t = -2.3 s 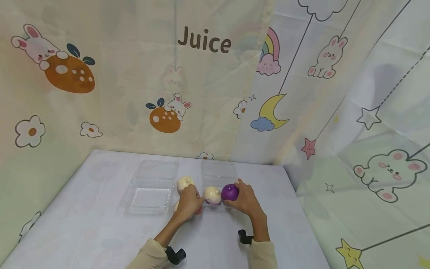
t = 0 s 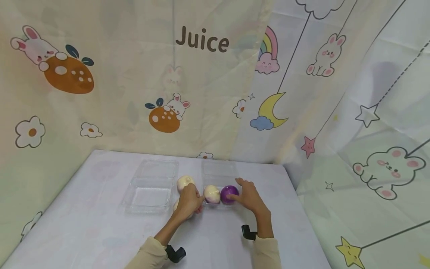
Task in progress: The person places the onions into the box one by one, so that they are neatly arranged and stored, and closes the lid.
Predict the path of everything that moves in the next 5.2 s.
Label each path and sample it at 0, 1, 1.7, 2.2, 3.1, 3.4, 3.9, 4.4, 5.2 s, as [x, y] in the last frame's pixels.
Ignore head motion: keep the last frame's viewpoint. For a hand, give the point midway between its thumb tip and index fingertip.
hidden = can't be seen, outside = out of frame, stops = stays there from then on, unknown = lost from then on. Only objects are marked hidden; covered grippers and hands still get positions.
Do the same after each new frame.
right hand: [233, 190] [242, 178] [242, 171] [242, 170] [244, 167] [244, 167] [245, 168] [247, 168] [248, 170]

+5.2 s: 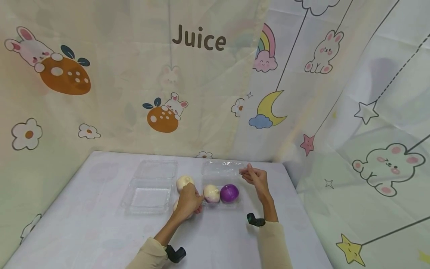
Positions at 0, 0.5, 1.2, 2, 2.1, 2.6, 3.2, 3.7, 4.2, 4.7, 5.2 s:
right hand: [247, 169] [247, 170] [246, 174] [245, 178] [245, 179] [244, 181] [242, 182] [242, 183] [244, 179] [245, 192] [245, 200]

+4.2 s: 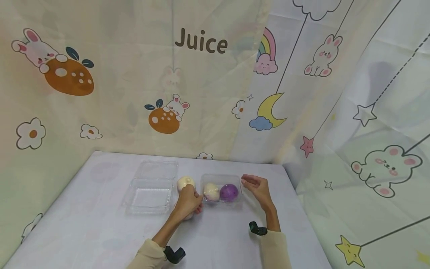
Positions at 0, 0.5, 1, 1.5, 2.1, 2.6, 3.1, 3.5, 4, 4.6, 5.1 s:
white onion with purple base: [212, 192] [212, 192] [212, 192] [212, 192] [212, 192] [212, 192] [212, 192] [212, 192] [213, 192] [214, 186] [214, 184]
left hand: [202, 201] [202, 201] [201, 201] [201, 201] [202, 200] [202, 201] [203, 202] [203, 203] [202, 200] [204, 193] [205, 190]
right hand: [245, 180] [245, 193] [245, 201] [244, 204] [243, 205] [243, 205] [244, 205] [244, 205] [244, 204] [244, 199] [244, 196]

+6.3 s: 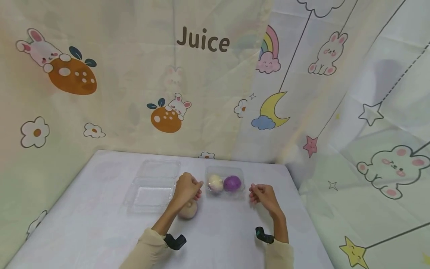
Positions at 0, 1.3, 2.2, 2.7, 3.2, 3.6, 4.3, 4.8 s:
left hand: [202, 187] [130, 182] [125, 197] stops
right hand: [253, 190] [252, 179] [244, 179] [233, 183] [224, 186] [214, 192] [204, 198] [198, 203]

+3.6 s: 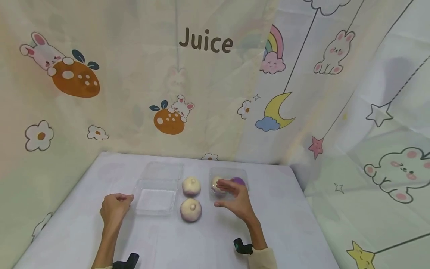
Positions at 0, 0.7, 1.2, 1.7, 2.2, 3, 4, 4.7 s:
right hand: [218, 194] [207, 201] [202, 206] [198, 209] [196, 210] [194, 212] [192, 210] [190, 207]

